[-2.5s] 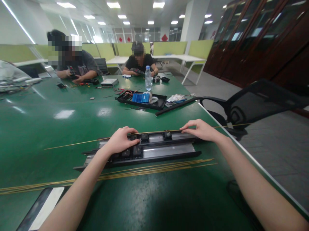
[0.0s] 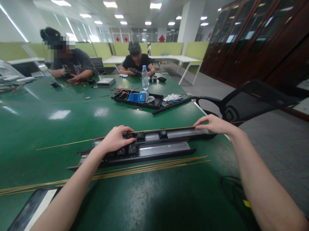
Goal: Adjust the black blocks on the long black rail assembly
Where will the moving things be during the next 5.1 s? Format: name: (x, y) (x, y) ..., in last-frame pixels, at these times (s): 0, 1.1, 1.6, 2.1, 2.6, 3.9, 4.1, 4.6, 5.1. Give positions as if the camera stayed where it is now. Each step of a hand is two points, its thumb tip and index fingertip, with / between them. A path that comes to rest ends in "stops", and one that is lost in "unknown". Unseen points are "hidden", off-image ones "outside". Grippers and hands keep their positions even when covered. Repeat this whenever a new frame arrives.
right hand: (196, 128)/(194, 127) (208, 125)/(206, 126) (213, 124)/(209, 125) (202, 116)/(198, 114) (171, 129)/(164, 131) (168, 130)/(163, 130) stops

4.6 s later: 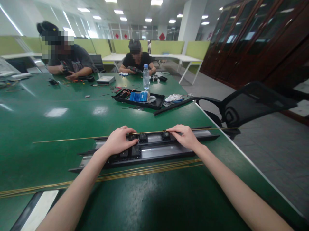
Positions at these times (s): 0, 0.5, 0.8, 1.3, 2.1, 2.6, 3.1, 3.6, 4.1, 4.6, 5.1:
right hand: (171, 131)/(166, 132) (171, 131)/(167, 132) (171, 131)/(166, 132) (171, 131)/(167, 131) (172, 130)/(168, 131) (173, 131)/(170, 131) (175, 130)/(173, 131) (178, 130)/(175, 131) (181, 130)/(179, 131) (184, 130)/(182, 131) (186, 130)/(184, 130)

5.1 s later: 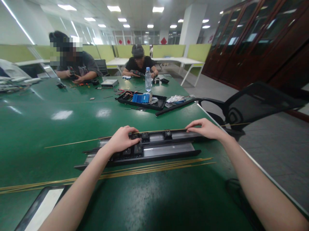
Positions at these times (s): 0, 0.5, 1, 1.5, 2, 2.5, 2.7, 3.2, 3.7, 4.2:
right hand: (188, 129)/(186, 130) (190, 129)/(188, 130) (190, 129)/(189, 130) (192, 129)/(190, 130) (193, 129)/(192, 130) (194, 129)/(193, 130) (195, 129)/(194, 130) stops

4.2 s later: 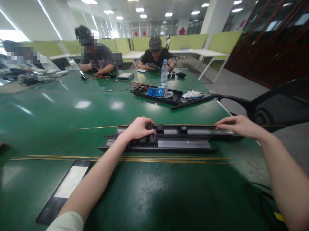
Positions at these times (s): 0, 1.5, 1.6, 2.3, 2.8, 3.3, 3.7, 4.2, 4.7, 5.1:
right hand: (217, 127)/(215, 127) (222, 128)/(220, 127) (222, 128)/(221, 127) (223, 128)/(222, 127) (225, 128)/(224, 127) (228, 128)/(226, 127) (229, 128)/(229, 127) (232, 128)/(232, 127) (236, 128)/(236, 127) (239, 128)/(239, 127)

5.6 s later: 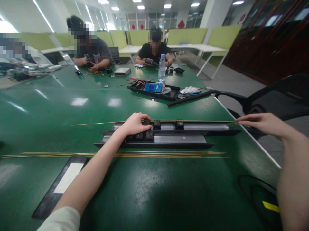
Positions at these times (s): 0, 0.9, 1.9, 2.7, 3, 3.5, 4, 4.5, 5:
right hand: (238, 123)/(238, 122) (185, 122)/(177, 121) (186, 122)/(179, 120) (186, 122)/(180, 120) (186, 122)/(180, 121) (188, 122)/(182, 121) (188, 122)/(184, 121) (190, 122)/(185, 121) (191, 121)/(187, 121)

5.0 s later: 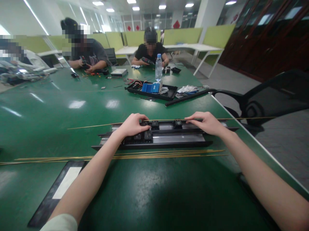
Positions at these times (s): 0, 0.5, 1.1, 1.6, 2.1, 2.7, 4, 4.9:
right hand: (189, 120)/(185, 120) (191, 120)/(187, 121) (192, 120)/(189, 121) (194, 120)/(191, 121) (196, 120)/(193, 120) (198, 120)/(196, 121) (201, 120)/(200, 121) (204, 120)/(203, 121)

